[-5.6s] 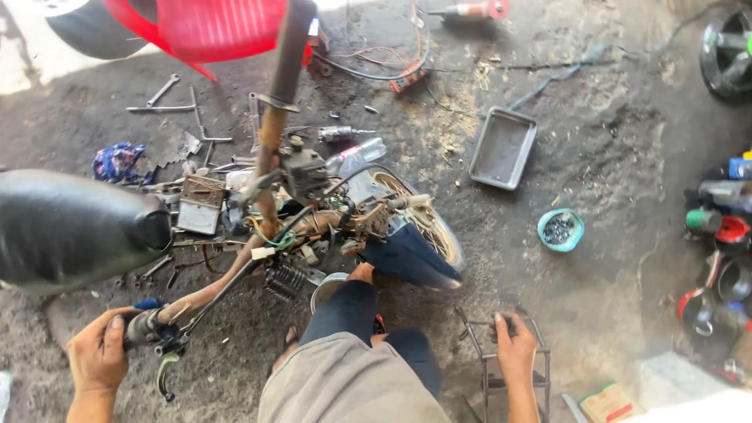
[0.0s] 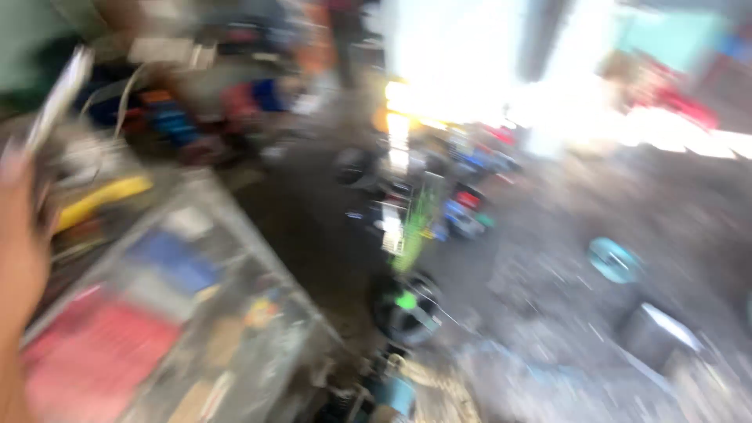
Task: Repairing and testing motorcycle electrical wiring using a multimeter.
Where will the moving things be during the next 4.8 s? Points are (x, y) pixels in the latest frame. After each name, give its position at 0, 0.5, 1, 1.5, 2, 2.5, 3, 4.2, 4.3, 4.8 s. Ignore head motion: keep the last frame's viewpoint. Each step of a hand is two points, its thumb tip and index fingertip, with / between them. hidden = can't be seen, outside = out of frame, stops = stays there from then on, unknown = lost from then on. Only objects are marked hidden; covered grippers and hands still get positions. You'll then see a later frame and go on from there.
pen-shaped test probe with wire lead: (59, 100) outside outside outside outside outside outside outside outside outside
left hand: (50, 196)/(83, 194) outside outside outside outside outside outside outside outside outside
right hand: (510, 418)/(506, 415) outside outside outside outside outside outside outside outside outside

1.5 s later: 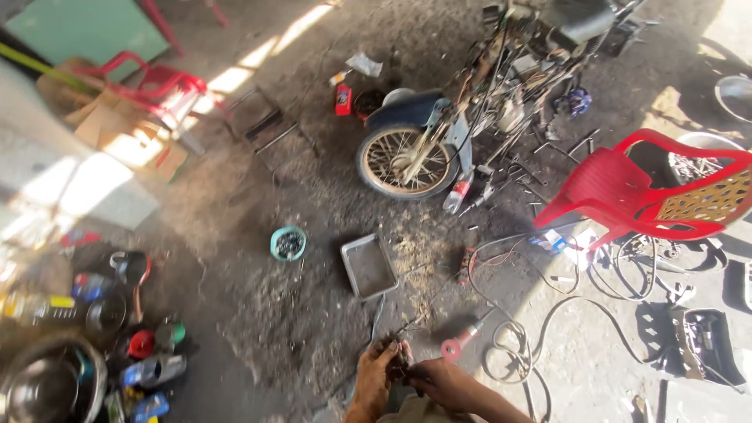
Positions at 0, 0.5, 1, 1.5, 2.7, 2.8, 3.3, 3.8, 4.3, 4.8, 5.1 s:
pen-shaped test probe with wire lead: (399, 367) (431, 275) (446, 178) (459, 97) (551, 25) (548, 28) (536, 36) (511, 90) (491, 115) (489, 113) (497, 117)
red plastic armchair with tan lattice back: (629, 194) (629, 194) (629, 194) (657, 152) outside outside outside hidden hidden hidden hidden
left hand: (394, 342)/(402, 346) (408, 266)/(407, 267) (446, 156)/(451, 167) (455, 87)/(456, 90) (512, 92)/(511, 98) (522, 74)/(519, 80) (542, 37)/(540, 43) (489, 100)/(482, 100) (444, 126)/(446, 128) (444, 104)/(453, 109) (452, 100)/(455, 105)
right hand: (415, 382)/(411, 379) (443, 252)/(439, 267) (564, 152)/(555, 158) (616, 75)/(596, 83) (551, 29)/(545, 33) (551, 31)/(548, 36) (539, 40)/(535, 45) (512, 91)/(506, 91) (495, 116)/(490, 116) stops

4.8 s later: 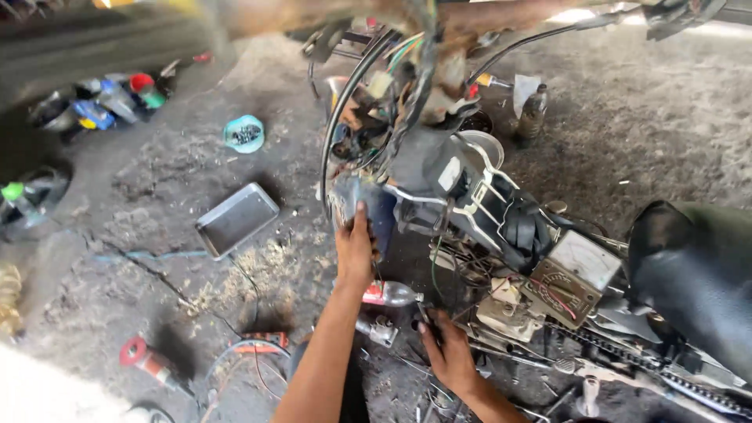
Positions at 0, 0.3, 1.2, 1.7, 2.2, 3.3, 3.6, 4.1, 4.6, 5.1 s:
pen-shaped test probe with wire lead: (424, 315) (412, 333) (413, 277) (395, 230) (470, 264) (455, 283) (457, 286) (510, 346) (459, 366) (416, 382)
left hand: (360, 203)/(369, 228) (356, 208)/(357, 222) (360, 219)/(360, 207) (372, 221)/(360, 206) (389, 224)/(392, 217) (425, 240)/(424, 233) (434, 245)/(432, 236) (435, 278)/(435, 266) (427, 281)/(420, 272) (438, 270)/(430, 257)
right hand: (423, 327)/(425, 319) (417, 338)/(420, 325) (401, 280)/(396, 271) (394, 237)/(390, 232) (464, 274)/(470, 248) (453, 304)/(455, 283) (457, 305)/(460, 283) (518, 329)/(514, 312) (431, 383)/(429, 370) (408, 391)/(421, 369)

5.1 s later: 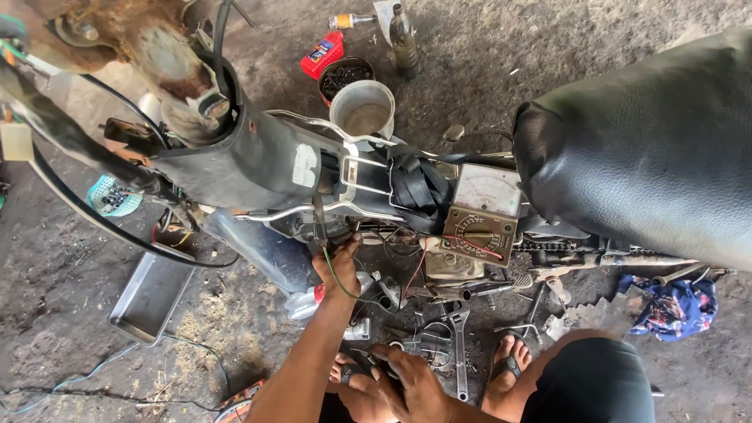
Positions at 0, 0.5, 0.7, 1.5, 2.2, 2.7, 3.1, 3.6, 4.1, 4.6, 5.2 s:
pen-shaped test probe with wire lead: (378, 364) (364, 372) (361, 375) (430, 292) hidden hidden hidden hidden hidden hidden (295, 289)
left hand: (358, 239)/(345, 231) (353, 236)/(350, 231) (354, 234)/(350, 230) (420, 276)/(417, 270) (424, 270)/(427, 266) (432, 260)/(434, 256) (430, 256)/(431, 254) (433, 255)/(435, 253) (415, 253)/(407, 260) (329, 258)/(324, 264) (228, 244)/(221, 235)
right hand: (376, 377)/(376, 350) (361, 381)/(361, 356) (355, 385)/(353, 357) (436, 274)/(428, 274) (433, 258)/(432, 256) (440, 261)/(433, 258) (439, 261)/(434, 258) (440, 262)/(433, 257) (475, 296)/(460, 295) (358, 385)/(353, 341) (280, 270)/(255, 246)

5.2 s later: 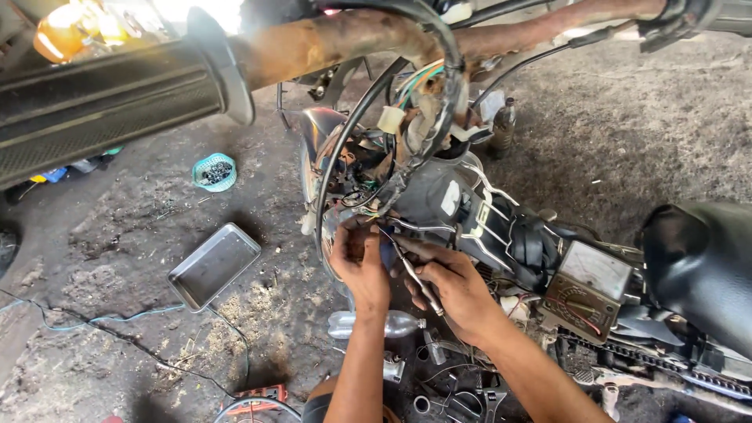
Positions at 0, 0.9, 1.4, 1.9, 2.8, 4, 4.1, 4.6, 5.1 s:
pen-shaped test probe with wire lead: (423, 288) (415, 257) (416, 257) (416, 256) (426, 264) (421, 261) (418, 261) (422, 260) (425, 259)
left hand: (373, 230)/(369, 221) (369, 218)/(374, 213) (370, 218)/(375, 214) (372, 218)/(376, 213) (374, 218)/(378, 214) (383, 218)/(377, 211) (383, 218)/(376, 207) (365, 213)/(373, 205) (369, 207)/(371, 200)
right hand: (420, 267)/(399, 240) (414, 254)/(399, 227) (414, 254)/(398, 229) (415, 254)/(399, 228) (420, 247)/(403, 224) (398, 221)/(395, 223) (393, 219)/(391, 223) (388, 213)/(387, 224) (389, 208)/(386, 219)

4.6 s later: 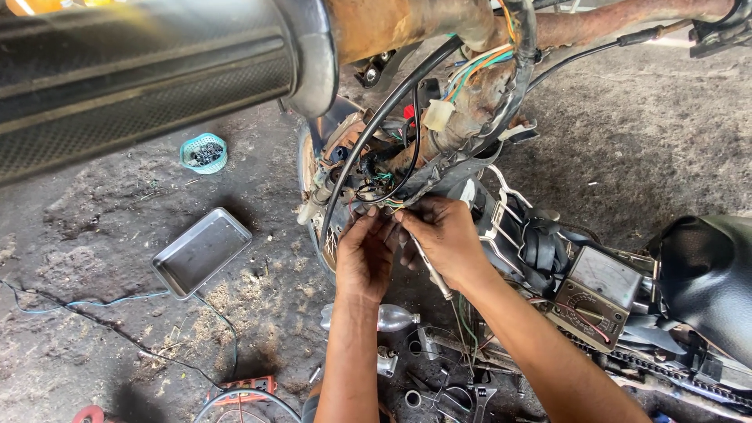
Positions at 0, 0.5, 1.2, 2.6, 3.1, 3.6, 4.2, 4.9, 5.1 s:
left hand: (371, 212)/(380, 204) (376, 207)/(378, 198) (373, 202)/(385, 199) (379, 198)/(377, 192) (379, 199)/(375, 192) (379, 199)/(381, 194) (376, 198)/(380, 194) (375, 196)/(378, 193) (381, 202)/(390, 203)

